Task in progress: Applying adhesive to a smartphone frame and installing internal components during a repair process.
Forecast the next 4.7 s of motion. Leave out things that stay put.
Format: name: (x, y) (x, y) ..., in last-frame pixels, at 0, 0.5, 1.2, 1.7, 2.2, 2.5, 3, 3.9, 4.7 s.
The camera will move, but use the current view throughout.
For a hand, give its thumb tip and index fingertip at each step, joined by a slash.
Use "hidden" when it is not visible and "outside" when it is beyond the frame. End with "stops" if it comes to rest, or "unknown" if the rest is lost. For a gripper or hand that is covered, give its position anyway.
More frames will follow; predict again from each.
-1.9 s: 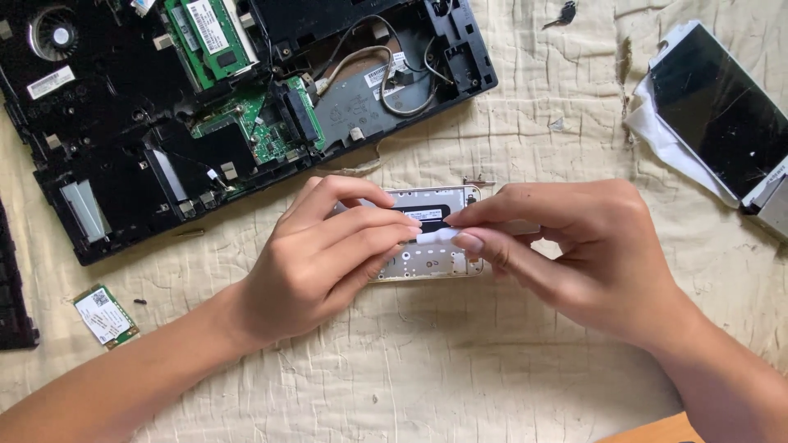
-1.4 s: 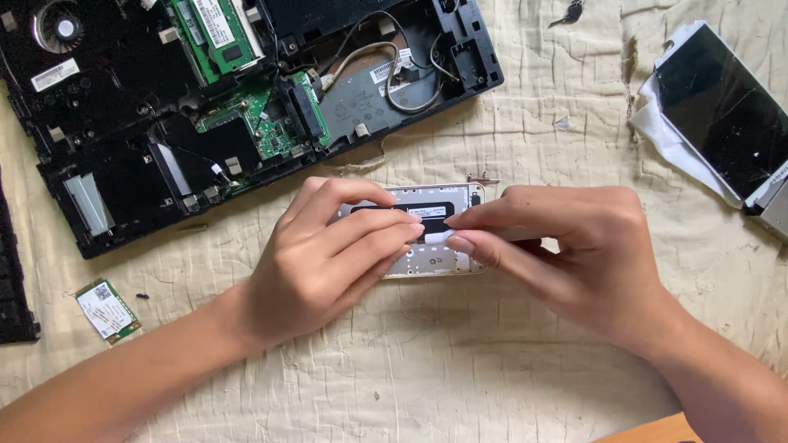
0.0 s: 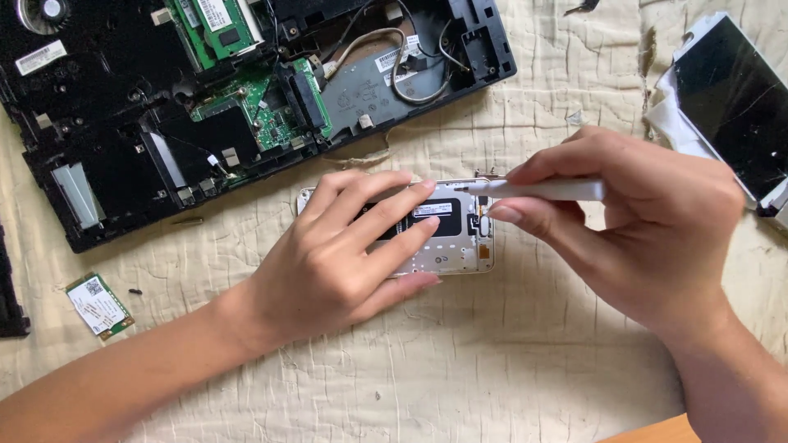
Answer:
white precision screwdriver: (532, 190) (510, 198) (509, 198) (517, 210) (494, 257) (494, 255) (494, 254) (488, 254) (486, 290)
silver smartphone frame: (398, 229) (406, 255) (407, 255) (407, 253) (404, 256) (404, 255) (403, 255) (404, 256) (415, 259)
left hand: (443, 279)/(431, 221) (452, 301)/(431, 247) (452, 300)/(430, 249) (449, 299)/(437, 237) (427, 274)/(425, 262) (425, 272)/(421, 264) (425, 273)/(418, 263) (424, 272)/(417, 263) (452, 292)/(441, 258)
right hand: (493, 205)/(532, 183) (481, 203)/(500, 199) (479, 203)/(496, 198) (486, 215)/(506, 206) (465, 268)/(477, 254) (464, 266)/(480, 252) (467, 264)/(481, 250) (461, 276)/(481, 250) (437, 320)/(494, 287)

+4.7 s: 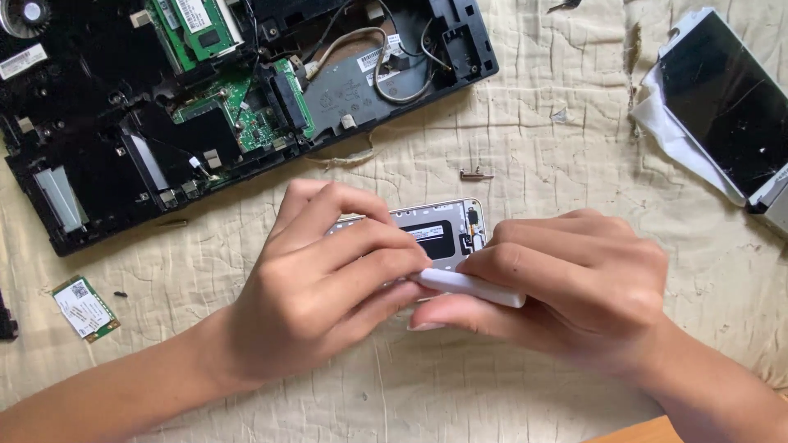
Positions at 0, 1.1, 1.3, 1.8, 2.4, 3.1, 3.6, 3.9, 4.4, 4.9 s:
white precision screwdriver: (468, 285) (465, 219) stops
left hand: (433, 288)/(422, 254) (442, 208)/(459, 184) (443, 206)/(460, 179) (447, 203)/(466, 176) (443, 206)/(460, 182) (445, 206)/(461, 182) (444, 203)/(461, 182) (443, 205)/(460, 184) (444, 206)/(454, 184) (442, 205)/(450, 184)
right hand: (418, 317)/(476, 283) (460, 220)/(476, 203) (457, 225)/(470, 208) (463, 219)/(473, 200) (461, 225)/(475, 202) (463, 218)/(477, 197) (463, 213)/(478, 196) (463, 218)/(478, 197) (463, 220)/(476, 199) (467, 210)/(479, 195)

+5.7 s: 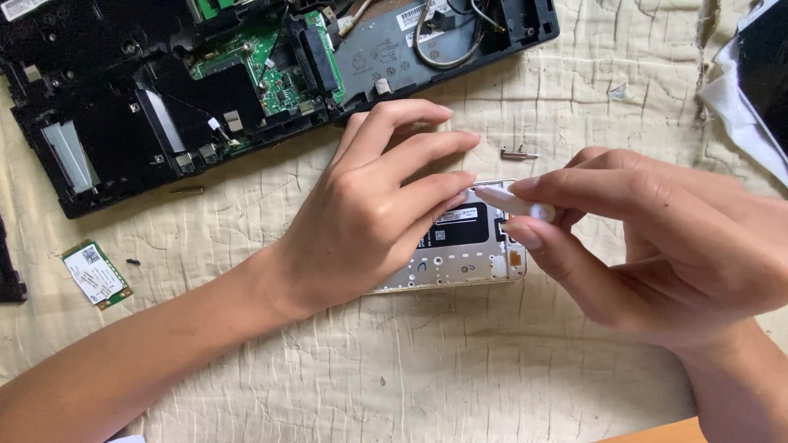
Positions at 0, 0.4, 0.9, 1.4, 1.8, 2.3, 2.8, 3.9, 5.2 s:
left hand: (468, 186)/(467, 176) (477, 188)/(463, 178) (477, 182)/(465, 175) (477, 181)/(460, 177) (477, 181)/(458, 172) (475, 180)/(458, 172) (473, 191)/(464, 172) (459, 193)/(445, 190) (446, 200)/(433, 205)
right hand: (515, 198)/(538, 182) (525, 210)/(557, 187) (525, 216)/(557, 186) (525, 194)/(550, 177) (528, 193)/(551, 170) (531, 196)/(556, 171) (544, 207)/(568, 178) unknown

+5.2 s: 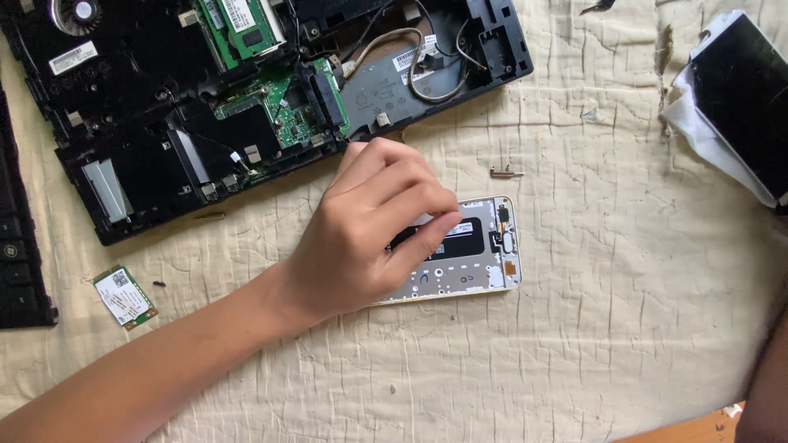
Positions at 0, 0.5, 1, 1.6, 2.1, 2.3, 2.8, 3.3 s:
white precision screwdriver: hidden hidden (552, 223) (554, 215) (562, 196) (549, 200) stops
left hand: (458, 215)/(447, 219) (459, 222)/(456, 215) (458, 220)/(455, 213) (460, 217)/(457, 211) (459, 210)/(449, 207) (459, 211)/(452, 206) stops

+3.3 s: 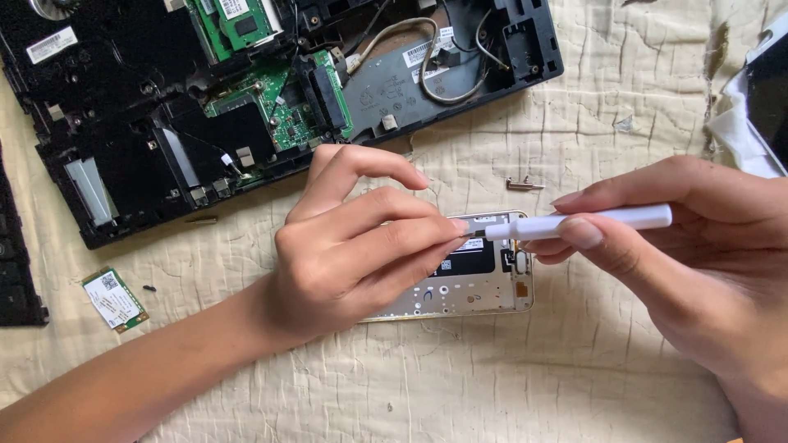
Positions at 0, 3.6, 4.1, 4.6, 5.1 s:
white precision screwdriver: (571, 224) hidden (549, 180) stops
left hand: (460, 235)/(456, 224) (432, 201)/(434, 212) (428, 197)/(429, 216) stops

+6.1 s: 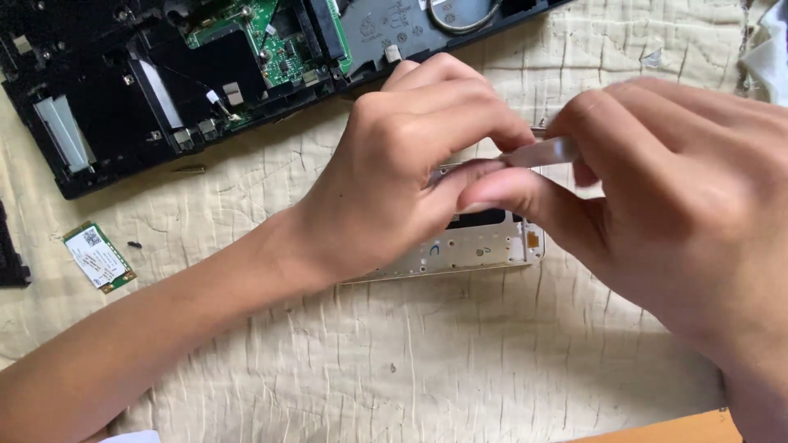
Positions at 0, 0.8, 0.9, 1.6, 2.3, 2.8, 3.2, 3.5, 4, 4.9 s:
white precision screwdriver: (529, 156) (504, 157) (509, 157) (524, 131) (526, 140) (513, 156) (522, 146) (517, 158) (536, 142) (542, 148)
left hand: (518, 158)/(512, 157) (504, 162)/(494, 174) (493, 159)/(518, 162) (529, 176)/(534, 130) (529, 169)/(535, 146) (497, 159)/(516, 156) (532, 175)/(535, 143) (501, 149)/(500, 161) (461, 173)/(530, 154) (529, 179)/(520, 168)
right hand: (469, 190)/(580, 150) (485, 159)/(555, 143) (504, 146)/(549, 128) (487, 129)/(572, 143) (549, 121)/(560, 115) (517, 169)/(526, 124) (548, 105)/(579, 131) (518, 161)/(523, 145) (515, 128)/(552, 167) (562, 143)/(566, 157)

